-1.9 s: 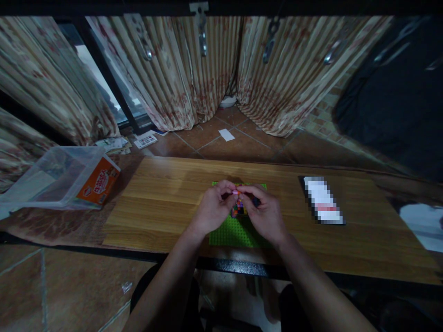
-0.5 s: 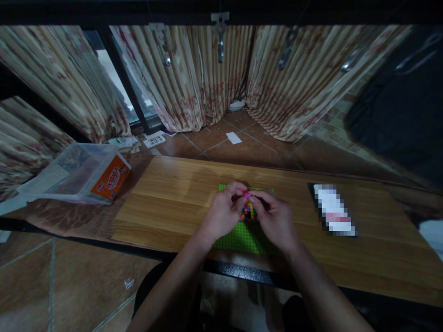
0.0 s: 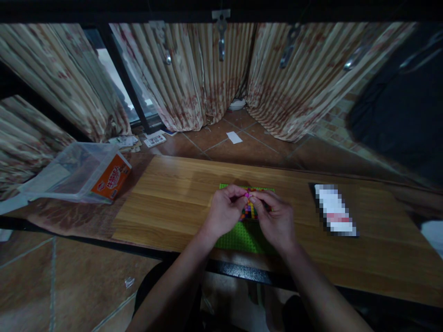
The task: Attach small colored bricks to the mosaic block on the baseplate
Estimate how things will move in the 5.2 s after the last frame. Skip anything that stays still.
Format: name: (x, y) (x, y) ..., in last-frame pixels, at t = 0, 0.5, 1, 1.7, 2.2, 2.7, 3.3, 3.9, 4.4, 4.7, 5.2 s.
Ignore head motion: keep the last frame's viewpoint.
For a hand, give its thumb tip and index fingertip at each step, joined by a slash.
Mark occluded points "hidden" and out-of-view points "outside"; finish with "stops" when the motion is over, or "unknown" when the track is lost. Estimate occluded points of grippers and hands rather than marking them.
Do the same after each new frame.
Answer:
small pale pink brick: (250, 196) (258, 191) (250, 195) (249, 194) (249, 194) hidden hidden hidden hidden hidden hidden
left hand: (248, 199)/(249, 198) (240, 198)/(244, 196) (237, 200)/(249, 197) (240, 202)/(252, 196) (239, 203)/(252, 197) (241, 201)/(249, 198) (243, 201)/(250, 193) (244, 201)/(250, 193) (246, 201)/(251, 195) (247, 203)/(253, 200) (236, 205)/(246, 197)
right hand: (252, 198)/(246, 198) (263, 191)/(260, 189) (251, 195)/(249, 195) (252, 192)/(249, 192) (251, 192)/(248, 192) (251, 193)/(248, 193) (248, 198)/(243, 196) (249, 198)/(243, 198) (249, 198)/(243, 198) (249, 198)/(244, 199) (250, 195)/(244, 194)

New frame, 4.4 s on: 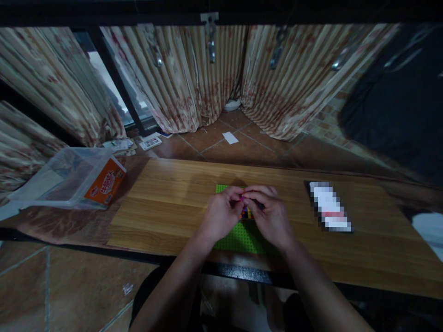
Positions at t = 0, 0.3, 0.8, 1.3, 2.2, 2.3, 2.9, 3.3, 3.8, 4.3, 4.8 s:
left hand: (242, 202)/(247, 195) (244, 203)/(249, 200) (233, 205)/(242, 197) (234, 206)/(245, 195) (234, 207)/(245, 196) (235, 206)/(245, 196) (234, 206)/(243, 194) (233, 207)/(243, 195) (233, 206)/(243, 195) (232, 199)/(238, 197) (239, 198)/(241, 198)
right hand: (245, 199)/(240, 199) (246, 199)/(240, 200) (246, 195)/(240, 194) (247, 194)/(242, 195) (247, 195)/(243, 195) (247, 195)/(243, 195) (248, 194)/(243, 194) (248, 194)/(243, 190) stops

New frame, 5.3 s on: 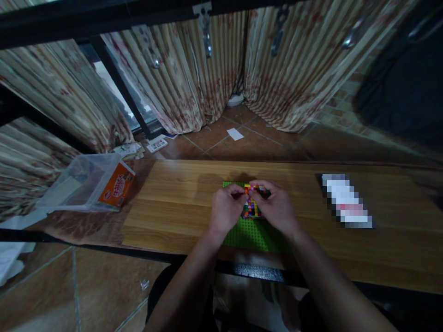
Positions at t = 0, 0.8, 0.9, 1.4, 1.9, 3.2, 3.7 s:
left hand: (246, 195)/(248, 195) (245, 196)/(247, 196) (246, 196)/(247, 195) (245, 186)/(249, 183) (247, 186)/(248, 187) (252, 186)/(251, 189) (252, 185)/(252, 186)
right hand: (251, 189)/(248, 186) (250, 189)/(247, 188) (248, 190)/(247, 187) (274, 183)/(268, 182) (268, 184)/(259, 185) (260, 188)/(257, 183) (258, 187)/(257, 181)

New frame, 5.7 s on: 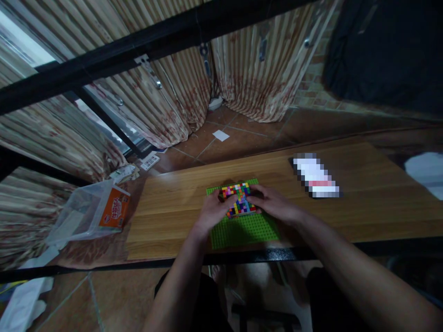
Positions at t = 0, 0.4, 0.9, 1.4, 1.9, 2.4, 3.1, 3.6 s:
left hand: (236, 195)/(232, 198) (242, 202)/(235, 196) (243, 208)/(235, 197) (243, 208)/(237, 197) (239, 211)/(236, 198) unknown
right hand: (245, 197)/(241, 189) (244, 199)/(241, 190) (244, 208)/(240, 192) (246, 209)/(240, 194) (241, 210)/(238, 195) (240, 203)/(240, 186) (238, 195)/(239, 185) (239, 182)/(237, 187)

